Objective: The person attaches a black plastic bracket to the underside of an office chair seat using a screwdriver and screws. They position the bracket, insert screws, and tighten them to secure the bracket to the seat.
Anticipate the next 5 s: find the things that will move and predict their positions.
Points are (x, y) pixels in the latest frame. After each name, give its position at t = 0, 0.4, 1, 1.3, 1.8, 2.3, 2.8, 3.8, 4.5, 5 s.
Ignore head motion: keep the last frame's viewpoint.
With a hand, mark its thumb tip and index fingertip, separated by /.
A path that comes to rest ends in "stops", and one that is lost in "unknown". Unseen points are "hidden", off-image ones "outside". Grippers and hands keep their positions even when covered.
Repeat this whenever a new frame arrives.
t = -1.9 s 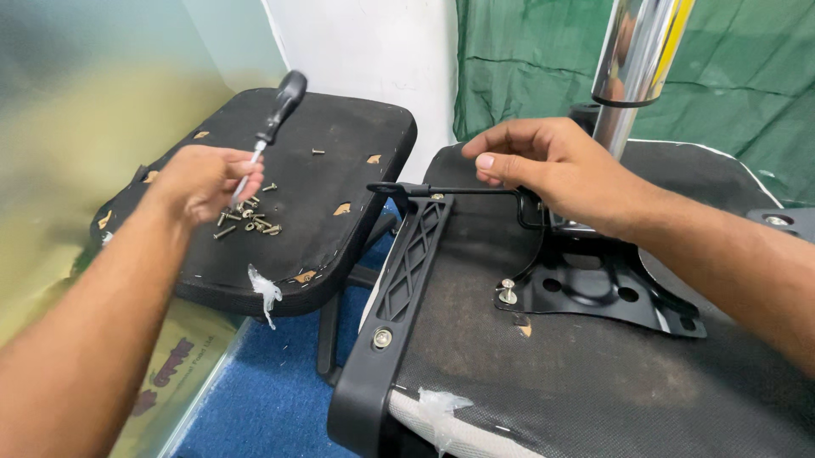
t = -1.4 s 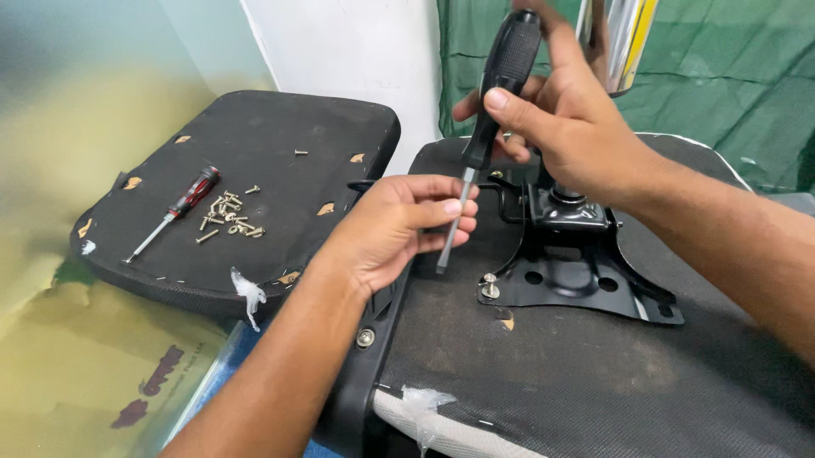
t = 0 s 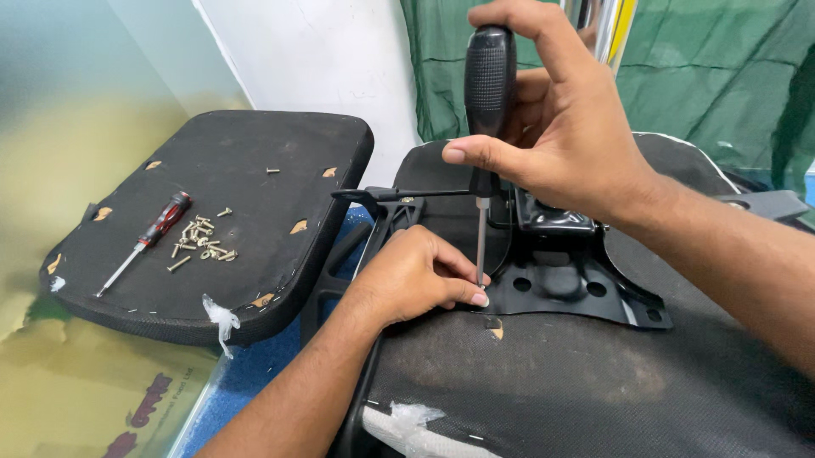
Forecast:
black-handled screwdriver: (485, 153) (483, 151) (508, 155) (497, 145) (494, 152) (489, 149) (488, 153) (492, 157) (487, 154) (484, 153)
right hand: (448, 160)/(480, 27) (482, 144)/(473, 14) (492, 146)/(472, 36) (500, 124)/(484, 14) (493, 139)/(475, 18) (489, 144)/(464, 16) (473, 128)/(455, 14) (478, 137)/(460, 34) (488, 120)/(466, 24) (478, 130)/(463, 17)

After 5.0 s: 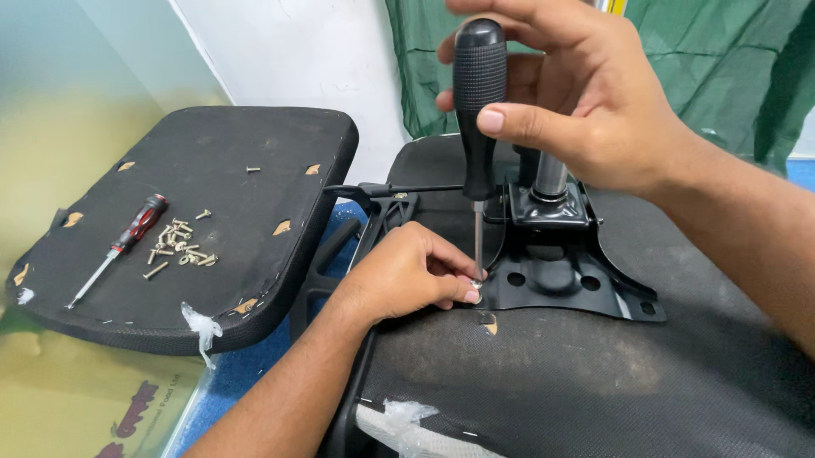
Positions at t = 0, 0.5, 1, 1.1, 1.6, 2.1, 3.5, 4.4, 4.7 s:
right hand: (472, 126)/(455, 11) (471, 124)/(445, 32) (472, 112)/(451, 29) (483, 100)/(458, 27) (492, 100)/(460, 19) (475, 117)/(453, 22) (484, 107)/(460, 25) (486, 136)/(455, 36) (478, 134)/(441, 30)

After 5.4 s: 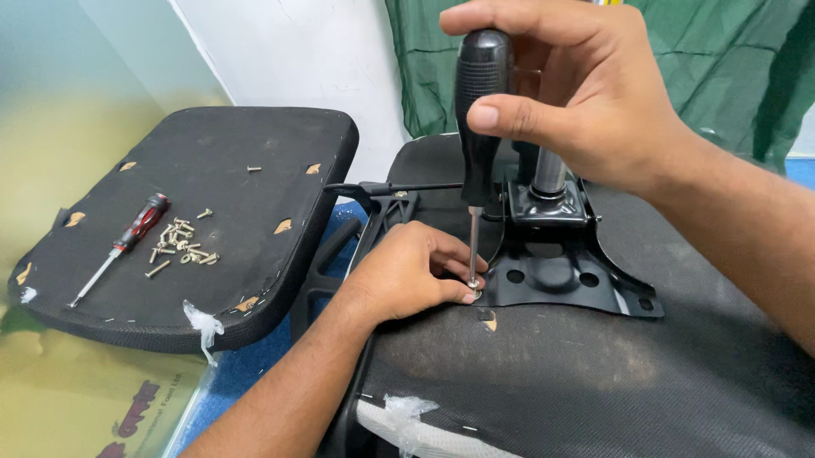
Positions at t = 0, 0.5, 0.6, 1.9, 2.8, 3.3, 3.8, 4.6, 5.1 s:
black-handled screwdriver: (479, 155) (484, 149) (479, 147) (477, 153) (492, 155) (489, 153) (486, 149) (486, 154) (496, 159)
left hand: (467, 299)/(482, 269) (470, 300)/(480, 269) (470, 300)/(480, 270) (474, 303)/(485, 276) (475, 303)/(486, 276) (474, 303)/(485, 277) (473, 300)/(485, 274) (481, 308)/(487, 279) (490, 294)/(486, 279)
right hand: (474, 115)/(451, 29) (487, 80)/(456, 21) (489, 83)/(456, 15) (489, 105)/(458, 18) (484, 111)/(467, 26) (490, 107)/(461, 24) (497, 83)/(463, 15) (495, 114)/(450, 16) (482, 130)/(454, 31)

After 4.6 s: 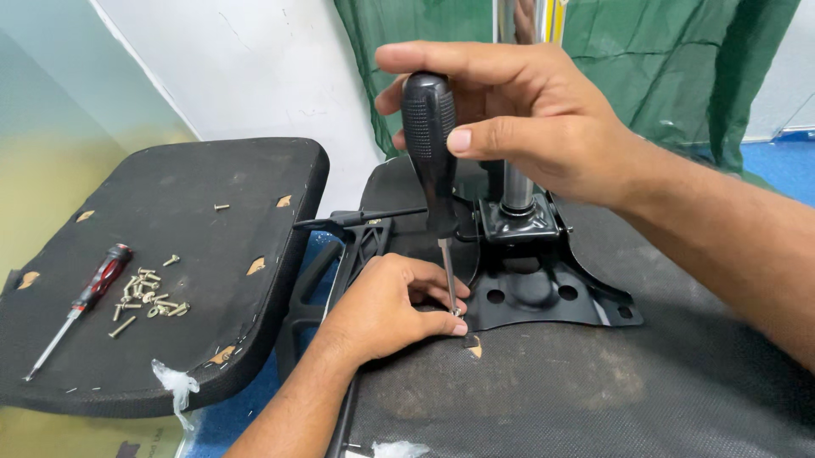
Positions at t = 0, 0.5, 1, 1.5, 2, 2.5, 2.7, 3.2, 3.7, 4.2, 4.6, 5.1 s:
black-handled screwdriver: (439, 191) (452, 192) (457, 187) (446, 193) (439, 194) (452, 189) (444, 191) (442, 194) (438, 198) (442, 192) stops
left hand: (460, 333)/(463, 301) (467, 317)/(462, 301) (464, 318)/(464, 301) (461, 322)/(463, 307) (460, 323)/(460, 304) (461, 328)/(453, 304) (458, 330)/(451, 306) (458, 333)/(453, 309) (458, 333)/(455, 310) (458, 332)/(455, 308) (458, 330)/(451, 308) (463, 326)/(452, 303)
right hand: (443, 153)/(390, 60) (435, 166)/(397, 72) (428, 132)/(403, 70) (439, 152)/(395, 69) (434, 147)/(387, 64) (428, 148)/(401, 76) (438, 157)/(388, 66) (443, 164)/(384, 66) (428, 182)/(384, 78) (421, 169)/(396, 77) (421, 180)/(394, 76) (434, 143)/(393, 67)

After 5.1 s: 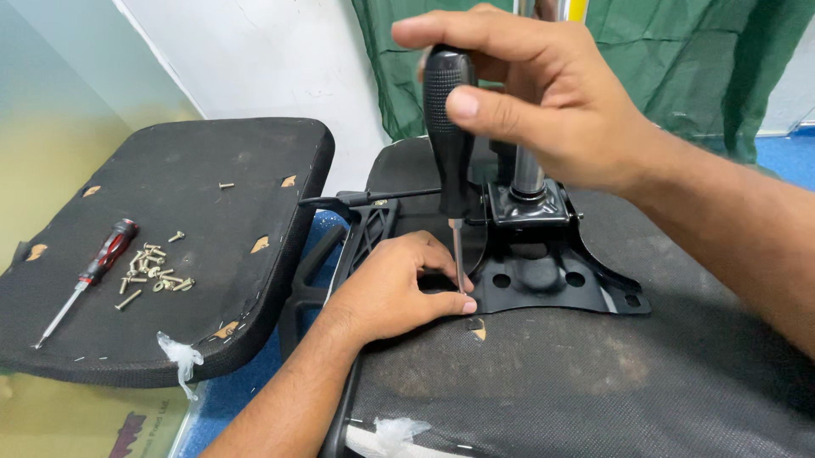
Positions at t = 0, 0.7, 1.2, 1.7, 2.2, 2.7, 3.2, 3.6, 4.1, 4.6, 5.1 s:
right hand: (449, 119)/(408, 39) (439, 139)/(421, 49) (462, 98)/(414, 40) (446, 118)/(423, 46) (457, 108)/(419, 55) (447, 103)/(421, 54) (449, 110)/(423, 55) (461, 123)/(406, 44) (459, 121)/(408, 45) (439, 117)/(399, 58) (443, 137)/(416, 67)

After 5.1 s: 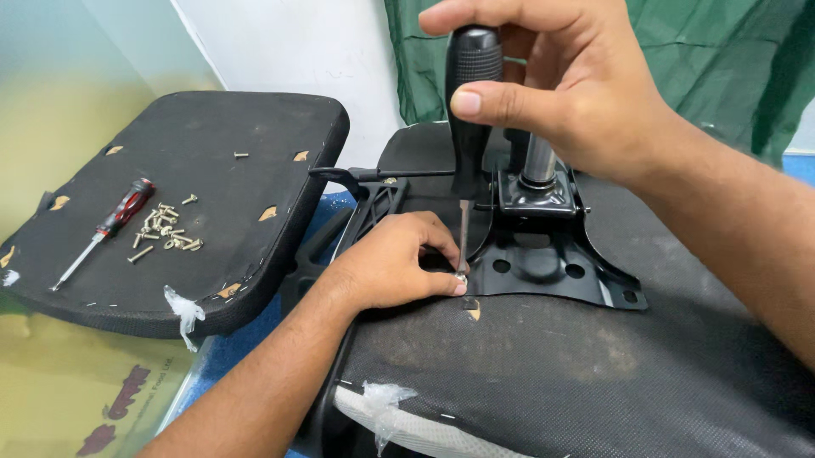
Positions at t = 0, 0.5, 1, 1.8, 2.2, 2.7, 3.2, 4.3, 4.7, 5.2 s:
black-handled screwdriver: (469, 149) (460, 148) (450, 152) (455, 144) (465, 141) (466, 143) (455, 151) (460, 152) (457, 147) (467, 141)
right hand: (457, 105)/(436, 33) (475, 105)/(439, 25) (469, 105)/(418, 25) (462, 93)/(428, 23) (462, 95)/(437, 37) (463, 105)/(437, 31) (462, 104)/(425, 19) (460, 116)/(432, 26) (468, 107)/(430, 34) (464, 118)/(431, 24)

